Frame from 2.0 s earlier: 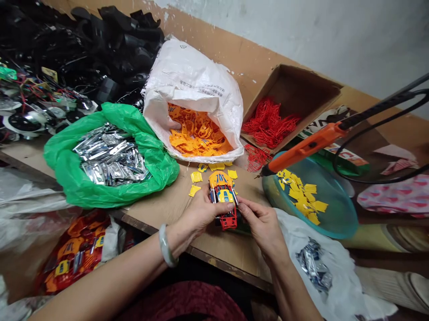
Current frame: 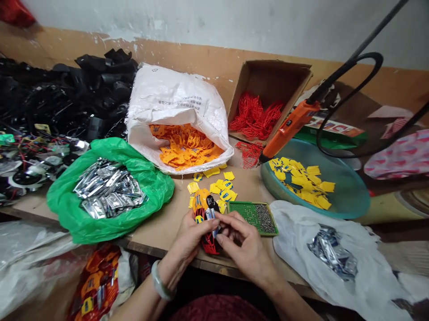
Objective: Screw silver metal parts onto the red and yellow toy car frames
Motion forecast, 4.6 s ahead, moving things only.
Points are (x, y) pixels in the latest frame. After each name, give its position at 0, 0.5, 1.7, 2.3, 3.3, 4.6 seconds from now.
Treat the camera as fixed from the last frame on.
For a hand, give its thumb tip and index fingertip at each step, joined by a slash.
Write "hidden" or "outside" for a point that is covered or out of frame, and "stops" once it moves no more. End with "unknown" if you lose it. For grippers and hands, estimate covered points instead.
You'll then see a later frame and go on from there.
red and yellow toy car: (206, 221) (207, 230) (200, 219) (196, 217) (214, 231) (216, 237)
silver metal side panel: (212, 220) (206, 226) (216, 222) (211, 220) (214, 229) (219, 235)
orange electric screwdriver: (290, 128) (296, 135) (294, 135) (294, 135) (311, 164) (278, 190)
left hand: (221, 220)/(214, 210) (212, 225)/(213, 218) (220, 229)/(203, 210) (216, 224)/(200, 209) (220, 228)/(218, 220) (228, 234)/(224, 225)
right hand: (222, 230)/(215, 213) (272, 152)/(298, 133) (215, 224)/(213, 222) (211, 221)/(207, 218) (262, 171)/(263, 165) (228, 211)/(232, 205)

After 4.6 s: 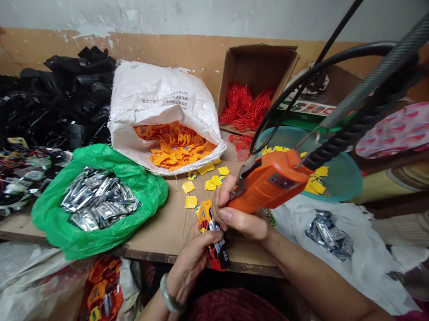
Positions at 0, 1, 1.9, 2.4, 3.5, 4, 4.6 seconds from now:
red and yellow toy car: (213, 235) (212, 233) (212, 232) (212, 231) (199, 224) (195, 222) (195, 221)
silver metal side panel: (217, 234) (214, 230) (215, 229) (216, 228) (207, 222) (206, 213) (207, 209)
orange electric screwdriver: (268, 185) (296, 191) (299, 193) (290, 197) (277, 120) stops
left hand: (225, 231)/(221, 222) (220, 227)/(219, 220) (221, 225)/(218, 221) (225, 225)/(220, 217) (213, 219)/(207, 214) (202, 210)/(198, 206) (200, 206)/(197, 204)
right hand: (218, 211)/(224, 203) (248, 213)/(242, 199) (244, 218)/(241, 204) (237, 231)/(236, 219) (208, 235)/(205, 220) (212, 220)/(204, 211) (214, 215)/(206, 207)

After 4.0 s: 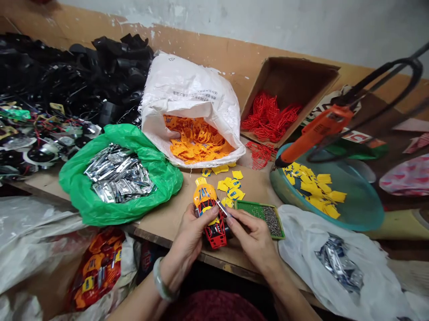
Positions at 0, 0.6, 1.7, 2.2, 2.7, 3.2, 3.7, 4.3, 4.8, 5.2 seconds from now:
silver metal side panel: (223, 210) (222, 206) (224, 208) (228, 203) (228, 202) (225, 203) (224, 202) (223, 204) stops
right hand: (228, 218)/(221, 208) (229, 213)/(221, 204) (229, 214)/(222, 205) (236, 206)/(226, 205) (237, 201)/(228, 206) (234, 205)/(224, 203) (232, 203)/(221, 202) (228, 211)/(220, 203) (230, 212)/(223, 206) (231, 213)/(226, 207)

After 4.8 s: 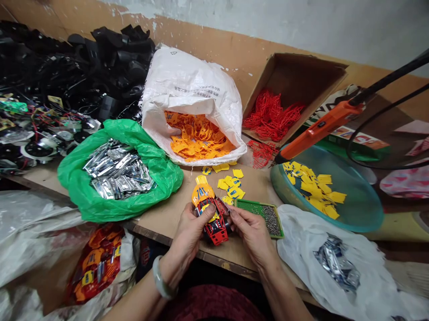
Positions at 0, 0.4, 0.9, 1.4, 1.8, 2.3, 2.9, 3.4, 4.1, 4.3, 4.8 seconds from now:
red and yellow toy car: (210, 214) (209, 214) (211, 214) (210, 214) (210, 213) (211, 214) (212, 214) (214, 212) (206, 234) (206, 234) (207, 229)
silver metal side panel: (223, 205) (226, 204) (224, 206) (221, 206) (220, 206) (221, 206) (222, 206) (224, 203) (216, 227) (216, 225) (237, 207)
left hand: (216, 204)/(207, 201) (214, 203)/(206, 202) (218, 204)/(209, 202) (217, 203)/(206, 202) (216, 202)/(206, 201) (218, 203)/(206, 201) (220, 203)/(208, 200) (223, 205)/(208, 200) (205, 228)/(197, 204) (207, 230)/(197, 203) (209, 214)/(201, 211)
right hand: (230, 212)/(223, 205) (232, 212)/(226, 205) (228, 214)/(224, 206) (224, 213)/(221, 206) (224, 213)/(221, 206) (225, 212)/(221, 206) (227, 212)/(222, 206) (227, 209)/(223, 204) (225, 234)/(217, 224) (224, 230)/(216, 222) (245, 206)/(234, 212)

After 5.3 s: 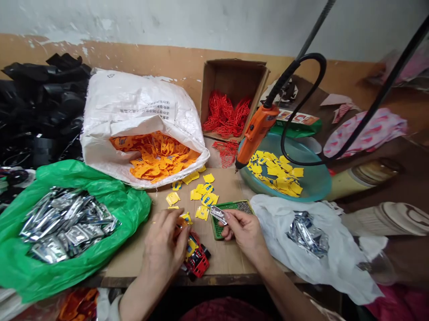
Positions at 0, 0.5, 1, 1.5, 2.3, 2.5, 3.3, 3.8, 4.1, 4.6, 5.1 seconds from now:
red and yellow toy car: (191, 251) (193, 242) stops
silver metal side panel: (218, 214) (226, 217) (228, 218) (232, 219) (229, 219) (227, 219) (229, 222) (236, 221) (228, 217) (223, 212) (223, 214)
left hand: (189, 224)/(187, 212) (230, 213)/(224, 213) (231, 212)/(226, 213) (233, 215)/(229, 214) (232, 216)/(227, 215) (229, 214)/(226, 214) (230, 220)/(228, 215) (219, 225)/(221, 210) (216, 230)/(214, 206) (204, 240)/(204, 213) (210, 232)/(210, 213)
right hand: (223, 211)/(218, 216) (233, 217)/(223, 214) (234, 223)/(224, 217) (235, 223)/(226, 217) (232, 224)/(224, 219) (229, 224)/(223, 220) (237, 225)/(234, 227) (243, 226)/(238, 221) (239, 221)/(228, 216) (232, 214)/(222, 211) (234, 214)/(224, 211)

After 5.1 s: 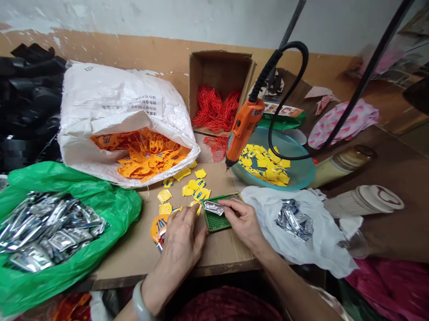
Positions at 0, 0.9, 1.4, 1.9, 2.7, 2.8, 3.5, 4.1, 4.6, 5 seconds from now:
red and yellow toy car: (164, 236) (164, 236) (164, 236) (164, 236) (164, 236) (172, 244) (165, 257) (157, 256) (154, 252) (158, 250)
silver metal side panel: (214, 208) (217, 212) (217, 214) (216, 214) (219, 208) (207, 217) (188, 230) (188, 227) (185, 229) (185, 229)
left hand: (201, 226)/(201, 207) (220, 212)/(215, 207) (220, 214)/(216, 208) (216, 214)/(215, 209) (160, 225)/(146, 215) (165, 234)/(147, 224) (172, 247)/(167, 235) (169, 240)/(171, 227) stops
right hand: (224, 206)/(215, 205) (226, 214)/(220, 212) (224, 215)/(218, 214) (220, 217)/(219, 218) (222, 215)/(218, 210) (211, 224)/(206, 218) (191, 232)/(186, 231) (191, 232)/(188, 224) (188, 236)/(182, 228) (188, 237)/(181, 230)

